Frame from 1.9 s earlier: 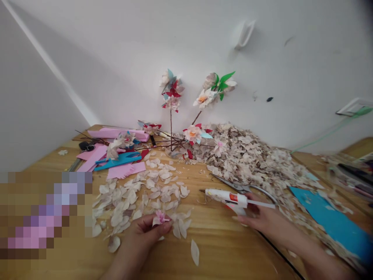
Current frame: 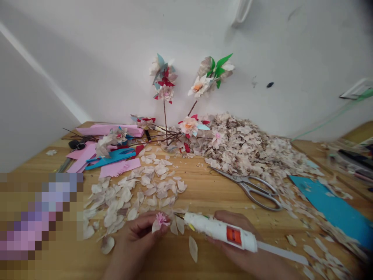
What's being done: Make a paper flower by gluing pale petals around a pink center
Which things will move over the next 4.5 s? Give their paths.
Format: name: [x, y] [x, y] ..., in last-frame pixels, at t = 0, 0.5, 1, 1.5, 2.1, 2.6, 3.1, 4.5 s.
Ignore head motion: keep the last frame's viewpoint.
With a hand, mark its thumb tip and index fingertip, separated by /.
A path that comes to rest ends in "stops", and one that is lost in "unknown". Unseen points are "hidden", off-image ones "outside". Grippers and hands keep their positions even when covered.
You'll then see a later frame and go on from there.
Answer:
small paper flower with pink center: [160, 221] [162, 222] [160, 221] [155, 218] [153, 219] [153, 222] [155, 222] [167, 230]
white hot glue gun: [222, 232] [221, 233] [221, 232] [227, 204] [223, 189] stops
pale petal: [180, 226] [180, 226] [180, 226] [180, 226] [180, 226] [180, 226] [173, 229] [177, 232]
left hand: [168, 222]/[169, 224] [169, 224]/[171, 226] [168, 222]/[169, 221] [165, 220]/[165, 219] [164, 219]/[161, 234] [164, 224]/[163, 230] [164, 227]/[165, 225] [173, 247]/[165, 231]
right hand: [211, 233]/[217, 241] [208, 232]/[221, 242] [211, 233]/[224, 243] [217, 209]/[219, 209] [220, 195]/[224, 181] [220, 214]/[216, 205] [170, 222]/[169, 219] [183, 229]/[182, 216]

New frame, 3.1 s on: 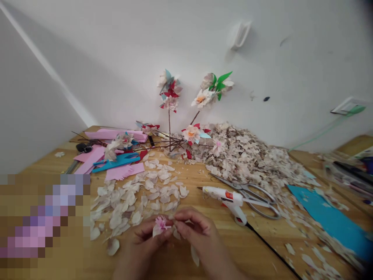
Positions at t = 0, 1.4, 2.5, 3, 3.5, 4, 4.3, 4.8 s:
small paper flower with pink center: [160, 225] [173, 232] [176, 240] [168, 227] [169, 229] [170, 231] [168, 231] [170, 234]
pale petal: [177, 232] [182, 235] [184, 243] [173, 224] [174, 227] [174, 228] [170, 223] [173, 227]
left hand: [169, 229]/[170, 228] [177, 249]/[170, 233] [182, 257]/[179, 245] [173, 243]/[168, 233] [174, 241]/[171, 233] [173, 243]/[169, 232] [174, 246]/[167, 232] [178, 248]/[170, 239]
right hand: [175, 224]/[174, 222] [189, 230]/[187, 219] [189, 237]/[184, 222] [179, 231]/[179, 224] [177, 223]/[179, 231] [178, 225]/[180, 232] [180, 225]/[174, 227] [177, 239]/[172, 231]

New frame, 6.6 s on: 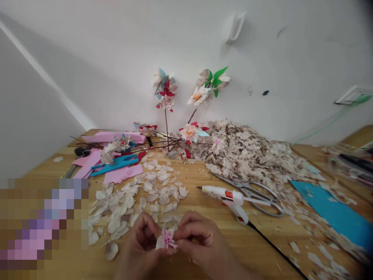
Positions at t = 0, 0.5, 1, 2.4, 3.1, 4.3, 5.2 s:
small paper flower with pink center: [167, 240] [172, 244] [173, 248] [160, 226] [144, 216] [154, 216] [161, 232]
pale petal: [171, 234] [175, 232] [176, 233] [163, 218] [147, 209] [154, 209] [162, 223]
pale pointed petal: [200, 260] [200, 260] [200, 260] [200, 260] [200, 260] [193, 267] [193, 267]
pale petal: hidden hidden hidden [181, 229] [181, 229] [181, 229] [172, 234]
left hand: [173, 251]/[153, 235] [170, 243]/[177, 239] [172, 246]/[178, 250] [164, 232]/[161, 221] [155, 218]/[152, 214] [162, 219]/[161, 219] [166, 232]/[158, 240]
right hand: [172, 242]/[169, 240] [184, 230]/[178, 223] [178, 236]/[179, 221] [182, 213]/[185, 212] [213, 261]/[204, 251] [185, 220]/[186, 208] [175, 232]/[178, 216]

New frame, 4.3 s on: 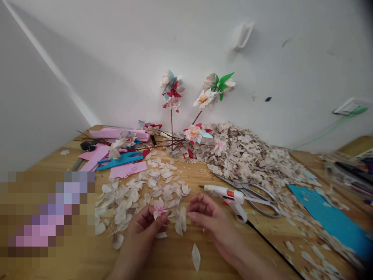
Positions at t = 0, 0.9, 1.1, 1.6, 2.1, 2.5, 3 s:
small paper flower with pink center: [160, 209] [166, 225] [161, 219] [161, 218] stops
white hot glue gun: [226, 194] [226, 194] [226, 194] [226, 194] [226, 194] [226, 194] [238, 207]
pale petal: [160, 203] [167, 216] [164, 211] [163, 211] [160, 209] stops
pale petal: [183, 219] [177, 227] [179, 224] [179, 221] [183, 221] stops
left hand: [168, 213]/[166, 213] [171, 225]/[164, 232] [174, 223]/[165, 226] [175, 221]/[174, 214] [173, 218]/[166, 221] [173, 213]/[166, 220] [172, 213]/[164, 222]
right hand: [189, 215]/[190, 204] [181, 224]/[183, 211] [181, 225]/[184, 209] [179, 223]/[184, 211] [192, 229]/[192, 217] [245, 216]/[245, 207] [224, 215]/[223, 208]

